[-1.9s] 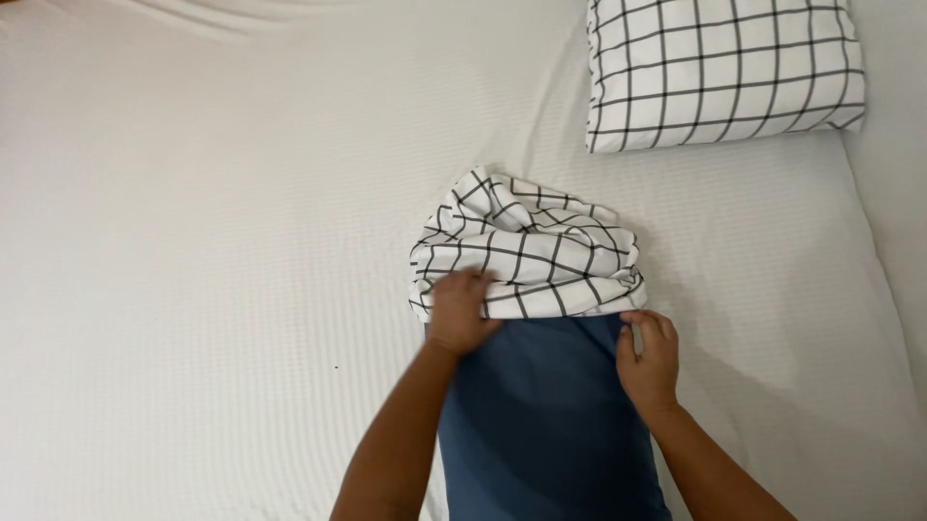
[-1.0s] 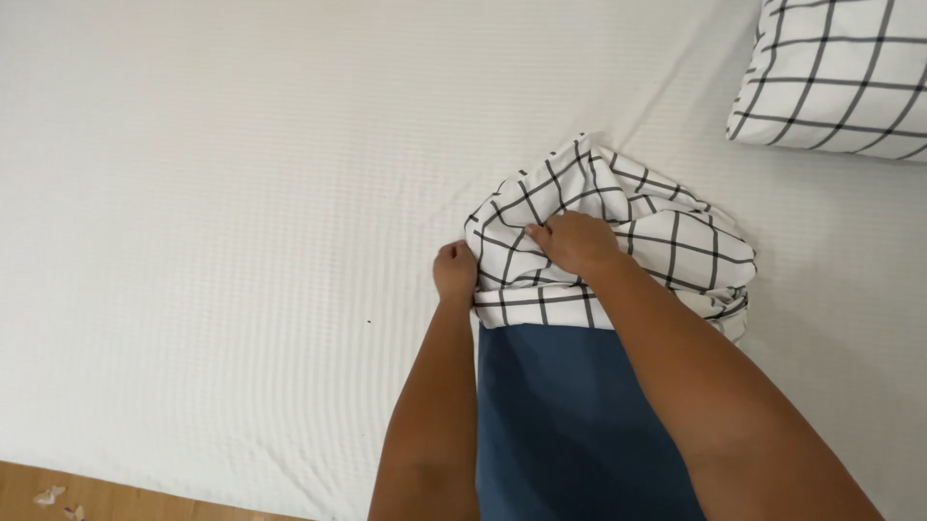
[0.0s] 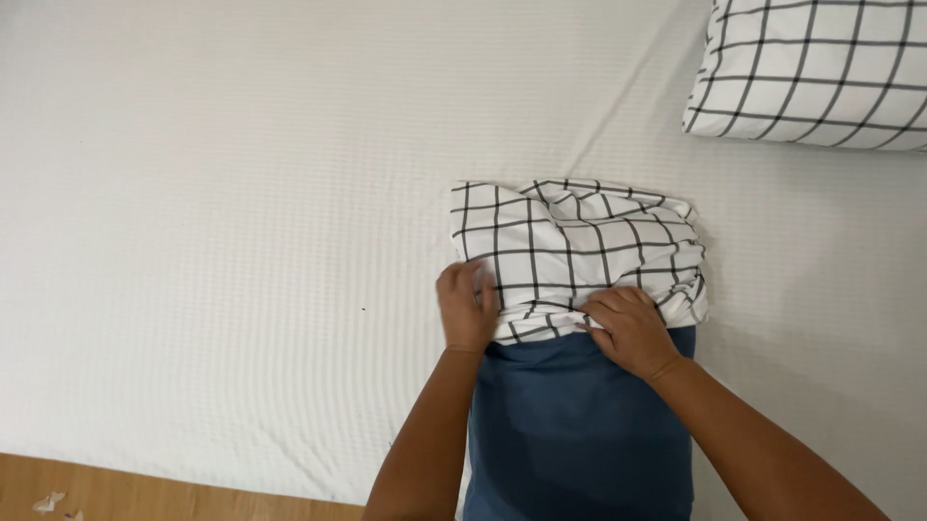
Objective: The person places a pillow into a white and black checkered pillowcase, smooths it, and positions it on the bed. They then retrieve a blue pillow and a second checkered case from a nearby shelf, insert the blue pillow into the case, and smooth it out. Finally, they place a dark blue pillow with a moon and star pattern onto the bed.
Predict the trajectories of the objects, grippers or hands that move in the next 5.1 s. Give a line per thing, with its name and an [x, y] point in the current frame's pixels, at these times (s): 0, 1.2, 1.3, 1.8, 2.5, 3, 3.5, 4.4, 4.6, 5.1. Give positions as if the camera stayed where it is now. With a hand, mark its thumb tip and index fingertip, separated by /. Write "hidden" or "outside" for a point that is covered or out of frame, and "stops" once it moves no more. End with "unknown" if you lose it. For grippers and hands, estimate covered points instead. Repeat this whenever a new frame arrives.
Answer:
blue pillow: [582, 412] [579, 406] [579, 400] [578, 389] [586, 423] [573, 423] [558, 429] [545, 409] [549, 416] [547, 455]
white and black checkered pillowcase: [577, 260] [578, 238] [578, 240] [571, 231] [594, 276] [582, 266] [539, 285] [526, 263] [537, 271] [576, 304]
left hand: [485, 282]/[478, 268] [597, 270]/[581, 274] [593, 283]/[574, 289] [441, 218]/[443, 214] [488, 278]/[472, 264] [476, 266]/[472, 272] [505, 338]/[494, 315] [454, 314]/[450, 315] [427, 297]/[434, 298] [454, 244]/[462, 242]
right hand: [585, 332]/[583, 311] [641, 282]/[651, 294] [647, 287]/[651, 295] [695, 221]/[674, 223] [703, 259]/[708, 250] [508, 281]/[504, 247] [524, 351]/[526, 288] [562, 347]/[566, 335] [549, 339]/[561, 329] [469, 210]/[492, 216]

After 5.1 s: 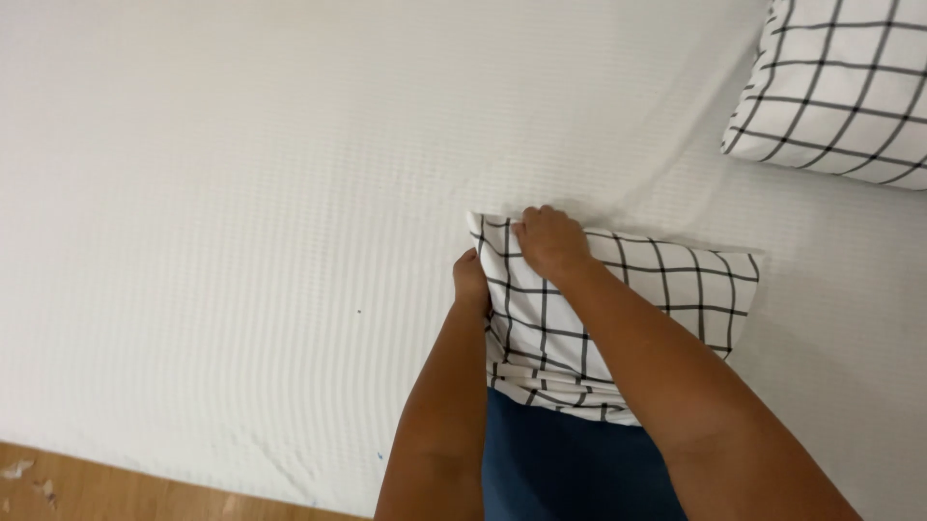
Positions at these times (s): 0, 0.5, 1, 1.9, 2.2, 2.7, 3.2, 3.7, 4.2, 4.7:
blue pillow: [572, 463] [572, 433] [576, 424] [641, 393] [646, 377] [660, 355] [657, 365] [795, 387] [630, 318] [656, 290]
white and black checkered pillowcase: [605, 318] [583, 312] [588, 295] [603, 262] [616, 245] [639, 221] [642, 222] [799, 163] [654, 155] [671, 124]
left hand: [485, 252]/[491, 251] [489, 259]/[497, 262] [484, 269]/[488, 275] [660, 197]/[644, 199] [650, 211]/[639, 191] [599, 236]/[580, 224] [603, 276]/[571, 271] [686, 277]/[665, 262] [546, 310]/[539, 301] [631, 154]/[639, 162]
right hand: [516, 221]/[534, 229] [566, 198]/[561, 212] [604, 219]/[610, 219] [705, 223]/[689, 220] [723, 204]/[694, 223] [746, 258]/[741, 226] [739, 276]/[751, 268] [859, 263]/[860, 227] [722, 277]/[710, 256] [747, 162]/[701, 160]

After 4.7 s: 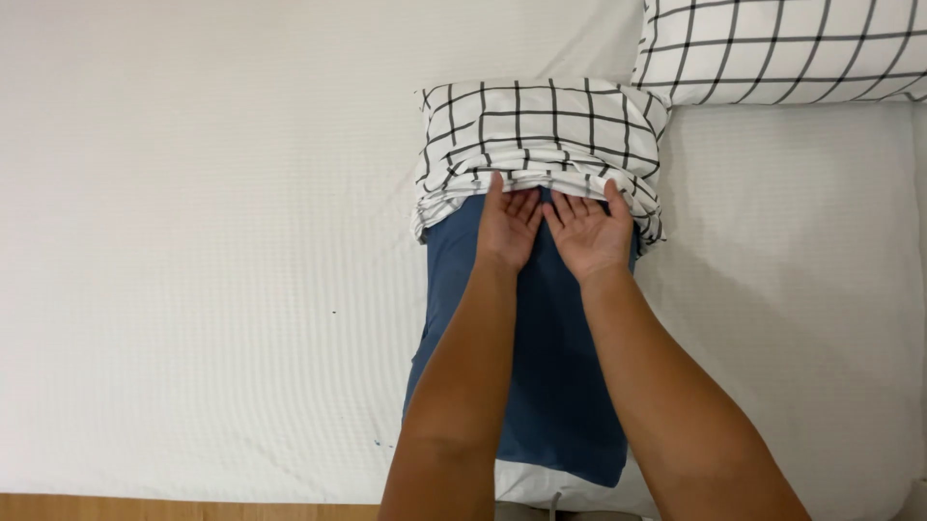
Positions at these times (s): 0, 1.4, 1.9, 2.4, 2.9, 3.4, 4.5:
blue pillow: [539, 311] [542, 337] [553, 369] [562, 396] [565, 395] [571, 388] [565, 344]
white and black checkered pillowcase: [540, 142] [549, 177] [563, 206] [591, 229] [592, 221] [580, 219] [496, 195]
left hand: [502, 174]/[525, 179] [547, 264]/[538, 253] [482, 253]/[487, 244] [478, 320]/[481, 306] [498, 332]/[499, 316] [482, 331]/[488, 308] [515, 341]/[515, 336]
right hand: [609, 179]/[578, 177] [608, 237]/[605, 219] [646, 347]/[658, 312] [607, 351]/[606, 314] [621, 314]/[605, 295] [668, 333]/[687, 305] [562, 283]/[549, 268]

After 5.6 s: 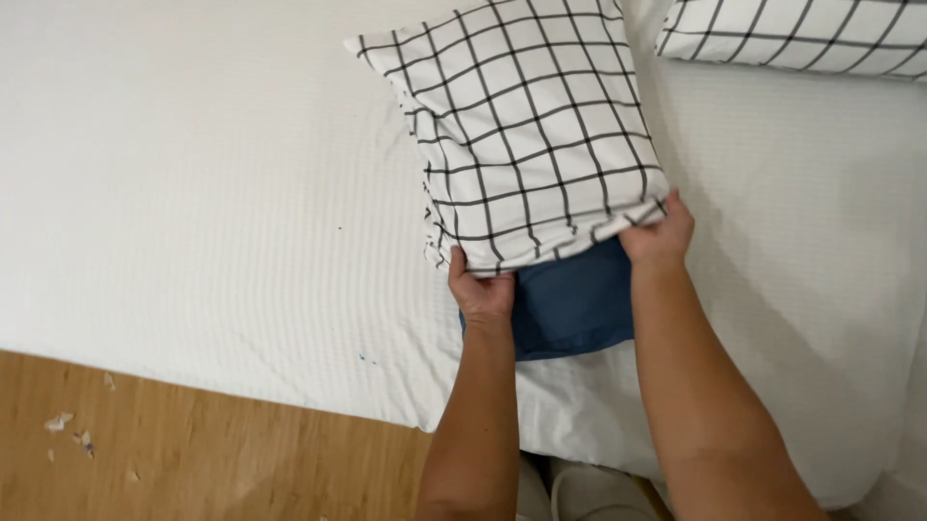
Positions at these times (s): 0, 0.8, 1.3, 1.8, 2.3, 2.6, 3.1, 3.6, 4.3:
blue pillow: [565, 297] [573, 296] [560, 313] [567, 325] [701, 332] [883, 362] outside outside outside
white and black checkered pillowcase: [529, 137] [497, 154] [499, 155] [524, 147] [394, 282] [667, 490] [639, 445] [676, 459] [692, 507]
left hand: [455, 246]/[469, 226] [573, 329]/[548, 264] [514, 319]/[497, 283] [441, 319]/[435, 296] [368, 331]/[342, 291] [420, 283]/[358, 242] [545, 223]/[487, 229] [561, 296]/[542, 248] unknown
right hand: [670, 189]/[642, 171] [626, 248]/[609, 221] [638, 312]/[625, 250] [671, 279]/[683, 254] outside outside unknown

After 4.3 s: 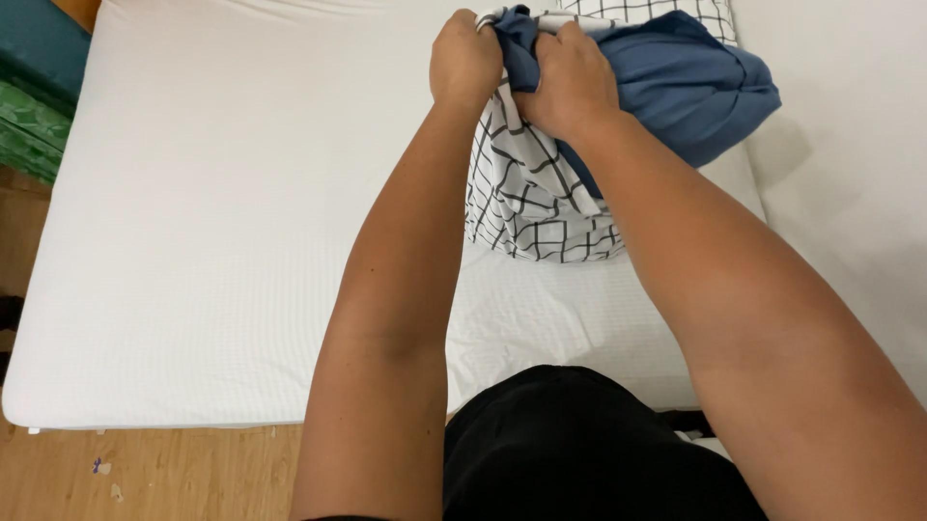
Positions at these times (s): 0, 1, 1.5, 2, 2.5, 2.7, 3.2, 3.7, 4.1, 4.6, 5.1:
blue pillow: [652, 94] [618, 92] [601, 52] [528, 70] [610, 77] [602, 73] [519, 90] [524, 93] [497, 89] [497, 83] hidden
white and black checkered pillowcase: [533, 195] [553, 202] [586, 159] [593, 176] [570, 176] [578, 182] [592, 179] [586, 190] [588, 178] [587, 170] [591, 139]
left hand: [481, 32]/[478, 42] [461, 57]/[462, 59] [446, 73]/[449, 85] [635, 160]/[654, 47] [596, 118]/[599, 101] [605, 128]/[602, 111] [624, 140]/[616, 121] [634, 142]/[625, 126] [624, 106]/[619, 92] [617, 62]/[615, 68] [539, 65]/[471, 19]
right hand: [517, 94]/[538, 46] [598, 216]/[607, 194] [684, 105]/[686, 72] [662, 113]/[657, 98] [668, 184]/[670, 162] [706, 128]/[712, 120] [704, 11]/[713, 3] [660, 31]/[649, 20] [665, 62]/[642, 58] [646, 74]/[641, 41] [702, 55]/[682, 28]

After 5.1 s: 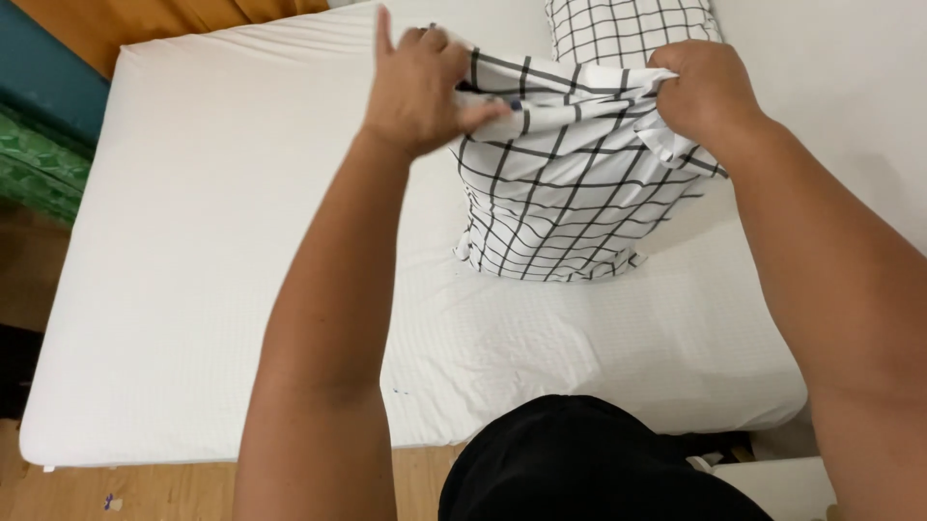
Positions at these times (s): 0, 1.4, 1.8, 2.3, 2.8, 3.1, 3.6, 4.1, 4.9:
white and black checkered pillowcase: [565, 166] [495, 204] [511, 204] [515, 230] [507, 216] [508, 215] [511, 200] [504, 193] [512, 236]
left hand: [513, 105]/[454, 68] [459, 165]/[447, 154] [493, 188]/[487, 174] [501, 189]/[494, 177] [500, 188]/[490, 172] [477, 194]/[446, 207] [480, 226]/[483, 264] [455, 206]/[455, 190] [456, 220]/[455, 208]
right hand: [671, 87]/[652, 64] [537, 137]/[535, 126] [501, 186]/[505, 167] [507, 192]/[508, 177] [512, 203]/[515, 184] [535, 215]/[567, 209] [531, 160]/[543, 159] [465, 195]/[470, 181] [461, 219]/[470, 207]

